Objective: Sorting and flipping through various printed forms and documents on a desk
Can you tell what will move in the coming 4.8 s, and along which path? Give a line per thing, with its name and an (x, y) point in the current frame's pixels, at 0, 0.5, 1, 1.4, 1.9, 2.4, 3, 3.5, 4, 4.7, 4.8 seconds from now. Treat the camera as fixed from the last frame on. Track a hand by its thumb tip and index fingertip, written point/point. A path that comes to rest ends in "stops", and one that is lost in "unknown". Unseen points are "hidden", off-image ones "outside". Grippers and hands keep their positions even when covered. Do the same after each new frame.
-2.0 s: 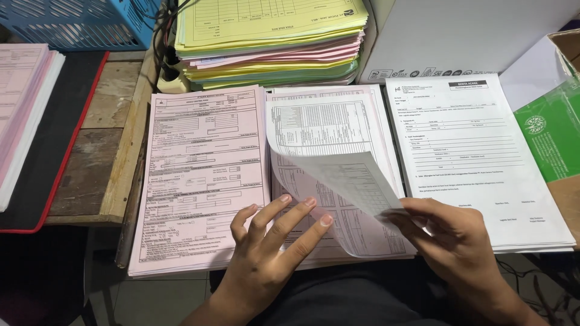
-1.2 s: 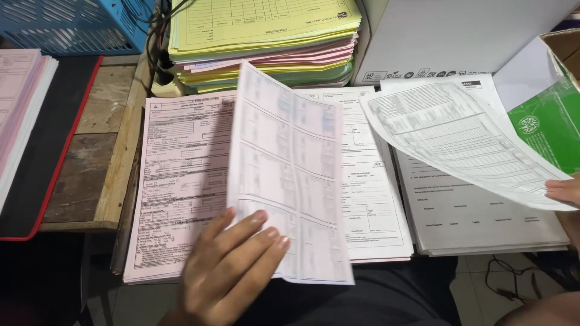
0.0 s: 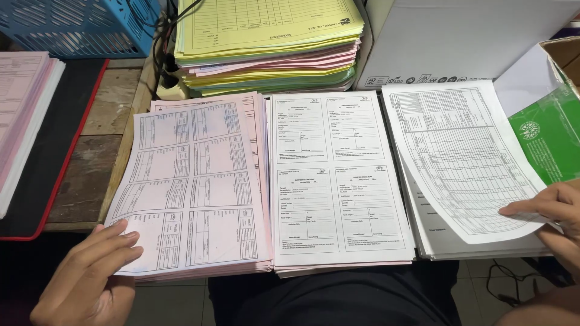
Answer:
pink eight-panel form: (192, 181) (198, 176) (199, 178) (204, 176) stops
white four-panel form: (333, 170) (333, 170) (333, 170) (333, 170) (333, 170) (335, 168) (336, 165) (416, 157) (481, 151) (462, 155) (461, 154)
left hand: (108, 273)/(141, 249) (123, 256)/(153, 243) (127, 258)/(155, 251) (173, 248)/(164, 233) (195, 255)/(188, 220) (253, 272)/(246, 232) (299, 266)/(295, 242) (326, 259)/(338, 256) (329, 255)/(338, 258) (347, 246)/(352, 248) (345, 257)/(347, 259)
right hand: (540, 225)/(504, 208) (498, 252)/(489, 206) (483, 232)/(486, 203) (476, 219)/(483, 189) (371, 270)/(355, 248) (378, 260)/(362, 248) (398, 252)/(378, 234) unknown

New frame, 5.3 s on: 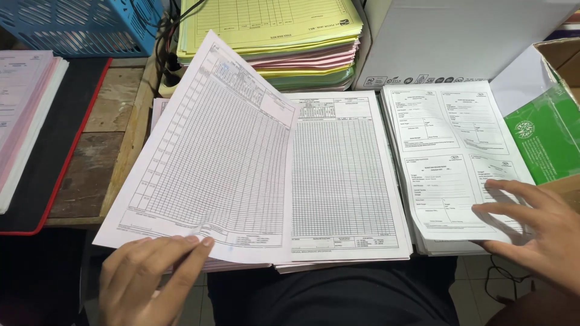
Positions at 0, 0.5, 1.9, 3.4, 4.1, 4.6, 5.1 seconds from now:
white four-panel form: (459, 158) (469, 152) (469, 152) (469, 152) (469, 152) (469, 152) hidden
pink grid form: (217, 158) (229, 176) (215, 176) stops
white grid form: (337, 172) (337, 172) (337, 172) (343, 174) (351, 178) (397, 189) hidden
pink grid form: hidden hidden hidden hidden hidden (304, 190) (343, 173)
left hand: (202, 247)/(213, 243) (189, 267)/(207, 246) (301, 255)/(294, 227) (290, 244)/(273, 203) (311, 267)/(306, 230) (325, 269)/(324, 237) (347, 268)/(353, 257)
right hand: (484, 242)/(476, 207) (461, 223)/(456, 193) (345, 274)/(334, 255) (392, 257)/(372, 245) (395, 250)/(393, 249) (469, 236)/(453, 231) unknown

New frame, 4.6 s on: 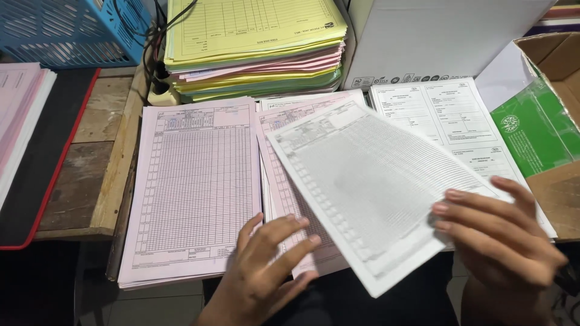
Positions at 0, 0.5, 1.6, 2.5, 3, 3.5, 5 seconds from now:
white grid form: (381, 190) hidden (445, 158) stops
pink grid form: (290, 195) (329, 176) (196, 225) (210, 181) (211, 181) (205, 182) (194, 186)
left hand: (315, 272)/(311, 241) (336, 271)/(342, 260) (82, 311)/(104, 278) (171, 274)/(188, 265) (239, 274)/(224, 231) (306, 258)/(277, 206) (301, 239)/(267, 212)

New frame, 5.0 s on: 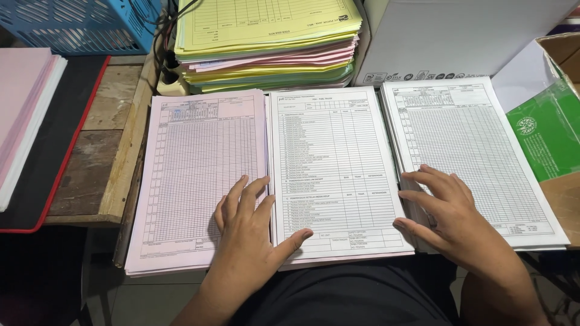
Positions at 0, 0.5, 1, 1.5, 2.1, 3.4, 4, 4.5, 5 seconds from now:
white checklist form: (333, 168) (333, 168) (333, 168) (333, 168) (338, 168) (462, 153) (456, 159) stops
pink two-section report form: hidden hidden hidden hidden hidden (336, 167) (238, 181) (207, 172) (199, 174)
left hand: (310, 233)/(275, 205) (310, 230)/(275, 204) (311, 236)/(275, 206) (316, 234)/(276, 205) (307, 244)/(281, 194) (329, 247)/(336, 242) (209, 288)/(222, 281) (170, 248)/(182, 246) (174, 260)/(192, 240)
right hand: (400, 227)/(398, 198) (398, 223)/(401, 198) (401, 220)/(400, 200) (404, 222)/(405, 202) (390, 263)/(367, 252) (552, 212)/(535, 193) (538, 212)/(494, 185) (526, 213)/(486, 184) (521, 213)/(487, 184)

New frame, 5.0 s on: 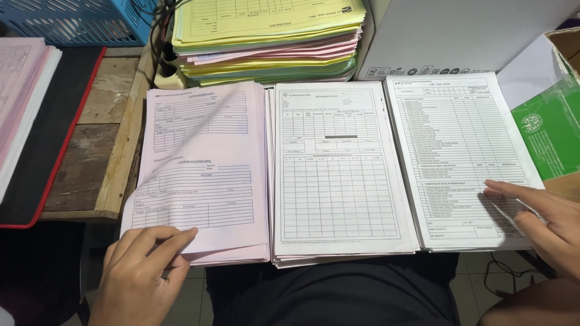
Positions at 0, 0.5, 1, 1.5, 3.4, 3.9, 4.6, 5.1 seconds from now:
white table form with black bar: (337, 163) (337, 163) (337, 163) (339, 166) hidden hidden (473, 155) (473, 155)
pink docket form: hidden hidden hidden hidden (335, 164) (333, 182) (179, 172) (198, 166)
left hand: (175, 254)/(193, 234) (222, 247)/(199, 231) (218, 235)/(206, 213) (305, 246)/(308, 241) (318, 236)/(330, 232) (281, 274)/(294, 258) (119, 264)/(141, 251) (177, 259)/(188, 230)
right hand: (524, 211)/(490, 181) (458, 203)/(440, 189) (445, 206)/(437, 191) (377, 258)/(367, 246) unknown

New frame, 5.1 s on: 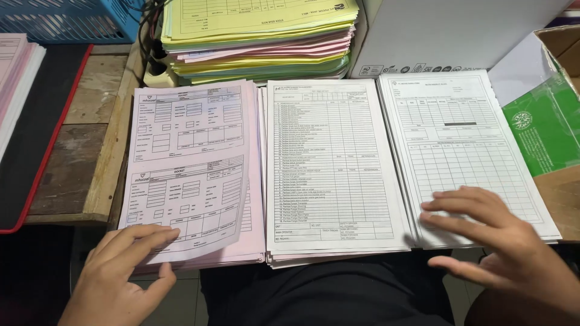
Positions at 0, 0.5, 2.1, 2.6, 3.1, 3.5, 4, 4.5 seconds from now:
white checklist form: (331, 161) (330, 162) hidden (451, 156) stops
pink faintly printed form: hidden hidden (329, 166) (326, 183) (168, 176) (175, 164) (197, 168) (192, 173)
left hand: (165, 264)/(176, 233) (211, 255)/(210, 227) (308, 246)/(319, 253) (287, 270)/(303, 266) (120, 291)/(146, 272) (140, 254)/(163, 253) (195, 264)/(197, 250) (257, 248)/(239, 211)
right hand: (432, 265)/(423, 216) (368, 255)/(350, 238) unknown

